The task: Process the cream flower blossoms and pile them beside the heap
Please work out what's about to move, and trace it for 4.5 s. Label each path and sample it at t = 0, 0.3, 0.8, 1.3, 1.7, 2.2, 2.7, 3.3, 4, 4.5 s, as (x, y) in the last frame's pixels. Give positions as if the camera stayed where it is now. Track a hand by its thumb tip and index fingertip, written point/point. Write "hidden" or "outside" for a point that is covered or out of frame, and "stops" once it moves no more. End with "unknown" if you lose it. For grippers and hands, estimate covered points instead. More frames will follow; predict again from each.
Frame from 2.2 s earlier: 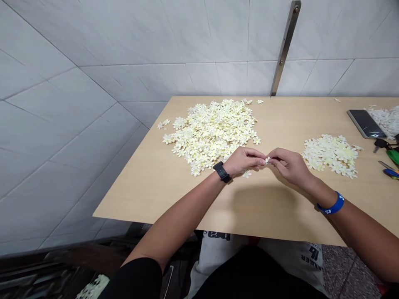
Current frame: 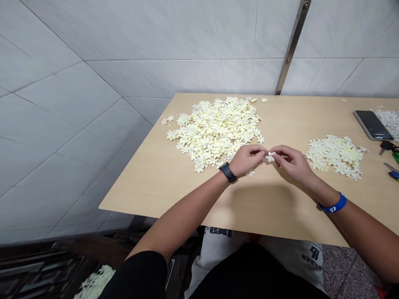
left hand: (265, 154)/(268, 157) (275, 158)/(270, 156) (270, 158)/(272, 155) (274, 154)/(273, 153) (275, 156)/(270, 157) (279, 158)/(272, 159) (269, 154)/(272, 155) (273, 153)/(269, 155) (277, 157)/(272, 156) (274, 157)/(271, 156)

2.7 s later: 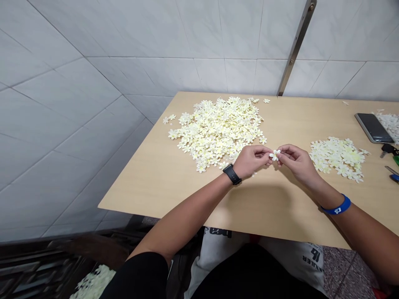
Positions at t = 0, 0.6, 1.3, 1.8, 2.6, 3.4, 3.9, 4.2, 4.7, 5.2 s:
left hand: (272, 155)/(274, 156) (277, 154)/(272, 156) (281, 158)/(275, 157) (278, 158)/(274, 156) (272, 163)/(273, 159) (276, 158)/(276, 159) (276, 155)/(277, 156) (275, 155)/(276, 158) (277, 159)/(271, 158) (276, 163)/(271, 161)

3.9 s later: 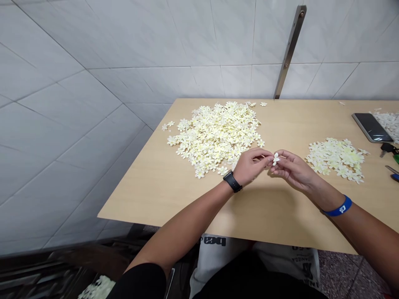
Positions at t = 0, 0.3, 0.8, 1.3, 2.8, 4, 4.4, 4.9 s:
left hand: (273, 158)/(274, 159) (273, 158)/(274, 161) (274, 162)/(269, 161) (274, 166)/(270, 164) (276, 169)/(270, 165) (268, 155)/(267, 152) (270, 156)/(269, 155) (277, 168)/(271, 166)

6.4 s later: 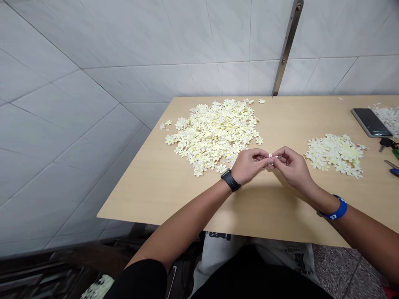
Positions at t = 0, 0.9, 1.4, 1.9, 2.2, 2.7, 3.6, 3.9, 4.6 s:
cream flower blossom: (271, 158) (269, 160) (271, 155) (271, 153) (271, 153) (272, 153) (263, 147) (268, 149) (271, 152)
left hand: (277, 161)/(272, 160) (274, 157)/(268, 160) (275, 156)/(268, 158) (273, 154)/(270, 157) (275, 155)/(270, 157) (275, 156)/(270, 157) (260, 150)/(260, 153) (265, 151)/(264, 154) (276, 155)/(271, 158)
right hand: (267, 159)/(272, 159) (271, 159)/(270, 160) (271, 156)/(273, 156) (273, 155)/(270, 156) (270, 157)/(270, 157) (274, 155)/(270, 158) (304, 140)/(304, 144) (290, 144)/(289, 147) (273, 156)/(270, 158)

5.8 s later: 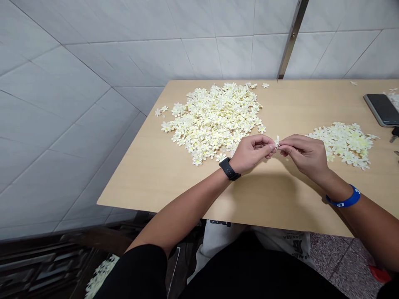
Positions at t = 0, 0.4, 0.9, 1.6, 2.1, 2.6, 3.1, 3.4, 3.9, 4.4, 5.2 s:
cream flower blossom: hidden hidden hidden hidden hidden hidden (274, 143) (273, 151) (269, 161) stops
left hand: (282, 146)/(275, 149) (284, 147)/(276, 150) (284, 148)/(276, 151) (284, 148)/(276, 151) (283, 150)/(276, 152) (283, 151)/(276, 153) (275, 145)/(268, 146) (270, 152)/(269, 153) (277, 147)/(278, 146) (278, 149)/(278, 149) (282, 143)/(274, 149)
right hand: (281, 145)/(276, 149) (282, 146)/(277, 152) (281, 149)/(277, 153) (282, 148)/(277, 151) (282, 150)/(277, 153) (283, 150)/(279, 154) (283, 142)/(283, 149) (286, 137)/(286, 141) (281, 144)/(278, 145) (283, 144)/(278, 148) (279, 146)/(275, 147)

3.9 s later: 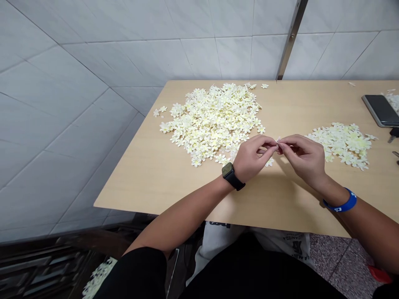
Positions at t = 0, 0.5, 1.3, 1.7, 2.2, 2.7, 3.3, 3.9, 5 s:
cream flower blossom: (278, 142) (278, 146) (276, 146) (277, 146) (278, 146) (278, 145) (279, 145) (276, 145) (275, 151)
left hand: (277, 148)/(278, 146) (278, 150)/(277, 150) (282, 144)/(274, 150) (283, 144)/(274, 150) (282, 145)/(275, 150) (284, 145)/(277, 149) (285, 148)/(278, 150) (279, 148)/(277, 150) (275, 151)/(273, 152)

